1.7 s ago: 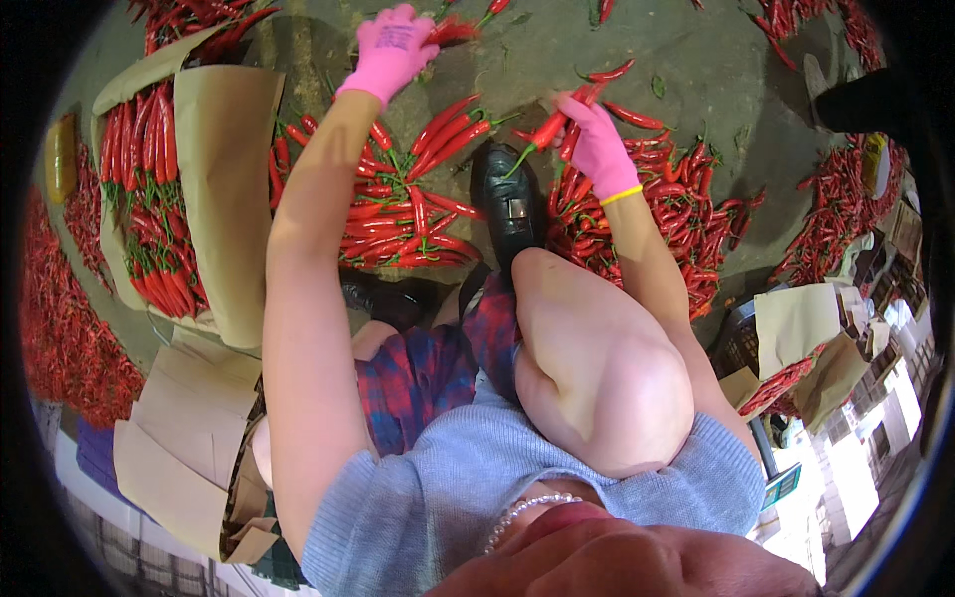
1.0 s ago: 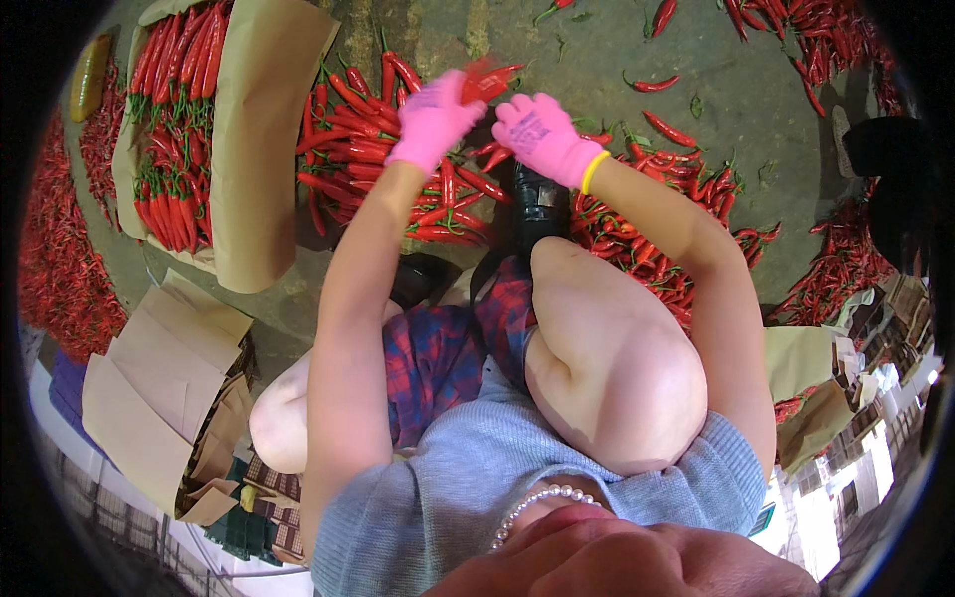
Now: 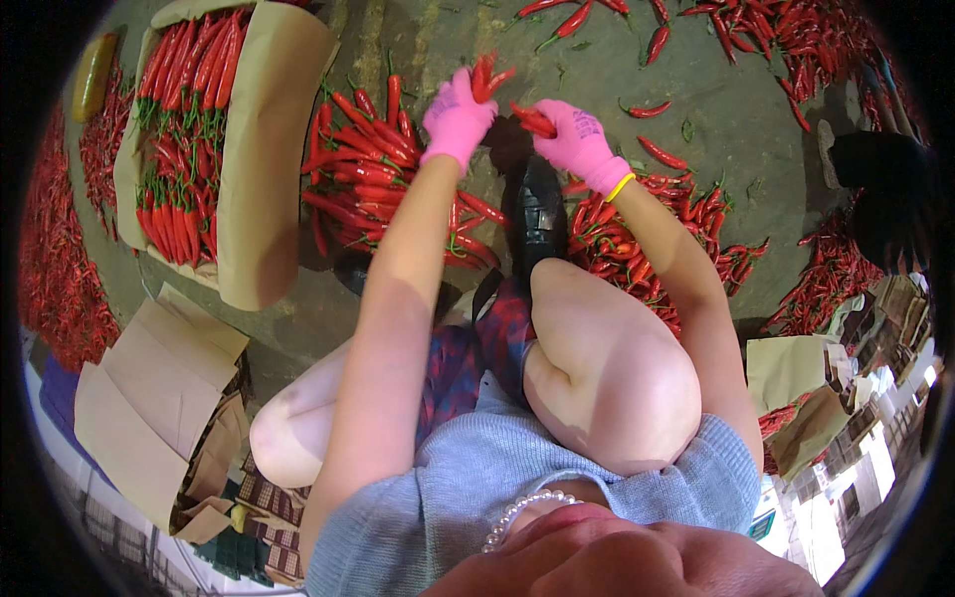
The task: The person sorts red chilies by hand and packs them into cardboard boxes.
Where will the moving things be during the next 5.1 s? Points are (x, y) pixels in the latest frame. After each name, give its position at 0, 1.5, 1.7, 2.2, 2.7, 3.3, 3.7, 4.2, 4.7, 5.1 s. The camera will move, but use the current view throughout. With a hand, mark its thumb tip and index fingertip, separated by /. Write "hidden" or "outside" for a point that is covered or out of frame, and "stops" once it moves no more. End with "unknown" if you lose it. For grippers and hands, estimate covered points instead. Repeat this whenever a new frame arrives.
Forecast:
bunch of red chilies: (482, 82) (481, 131) (437, 90) (448, 110) (440, 135) (536, 47) (533, 80) (398, 124) (537, 130) (506, 152)
small handful of red chilies: (534, 121) (520, 53) (531, 69) (595, 42) (554, 100) hidden hidden hidden hidden hidden
left hand: (490, 104)/(467, 76) (472, 143)/(481, 117) (458, 103)/(438, 82) (464, 103)/(455, 92) (456, 129)/(445, 118) (536, 40)/(532, 35) (533, 72)/(512, 46) (390, 128)/(376, 115) (542, 136)/(523, 111) (514, 147)/(515, 134)
right hand: (537, 136)/(535, 116) (543, 68)/(539, 55) (551, 79)/(548, 67) (588, 50)/(591, 30) (549, 110)/(544, 89) (542, 55)/(539, 37) (540, 91)/(534, 71) (395, 128)/(376, 119) (546, 143)/(529, 111) (520, 154)/(505, 129)

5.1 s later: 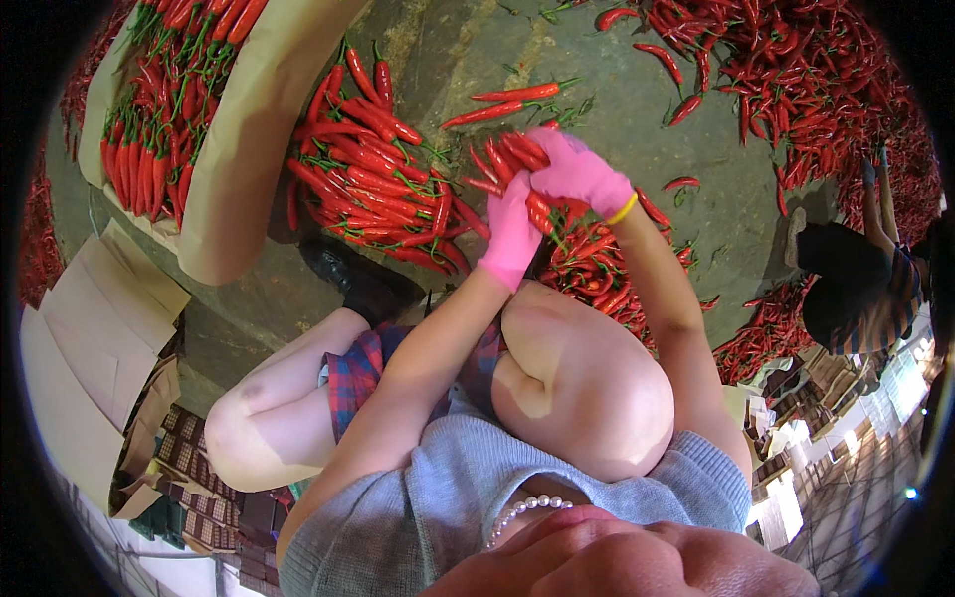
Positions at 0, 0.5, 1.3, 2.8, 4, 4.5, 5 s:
bunch of red chilies: (515, 172) (477, 146) (423, 109) (478, 153) (481, 147) (494, 157) (451, 227)
left hand: (525, 170)/(529, 156) (476, 145)/(486, 128) (416, 110)/(414, 91) (464, 153)/(462, 134) (482, 145)/(468, 121) (491, 149)/(482, 123) (448, 235)/(436, 205)
right hand: (530, 179)/(520, 147) (476, 152)/(482, 122) (423, 106)/(387, 94) (464, 150)/(465, 118) (488, 138)/(467, 117) (503, 151)/(483, 130) (451, 227)/(440, 164)

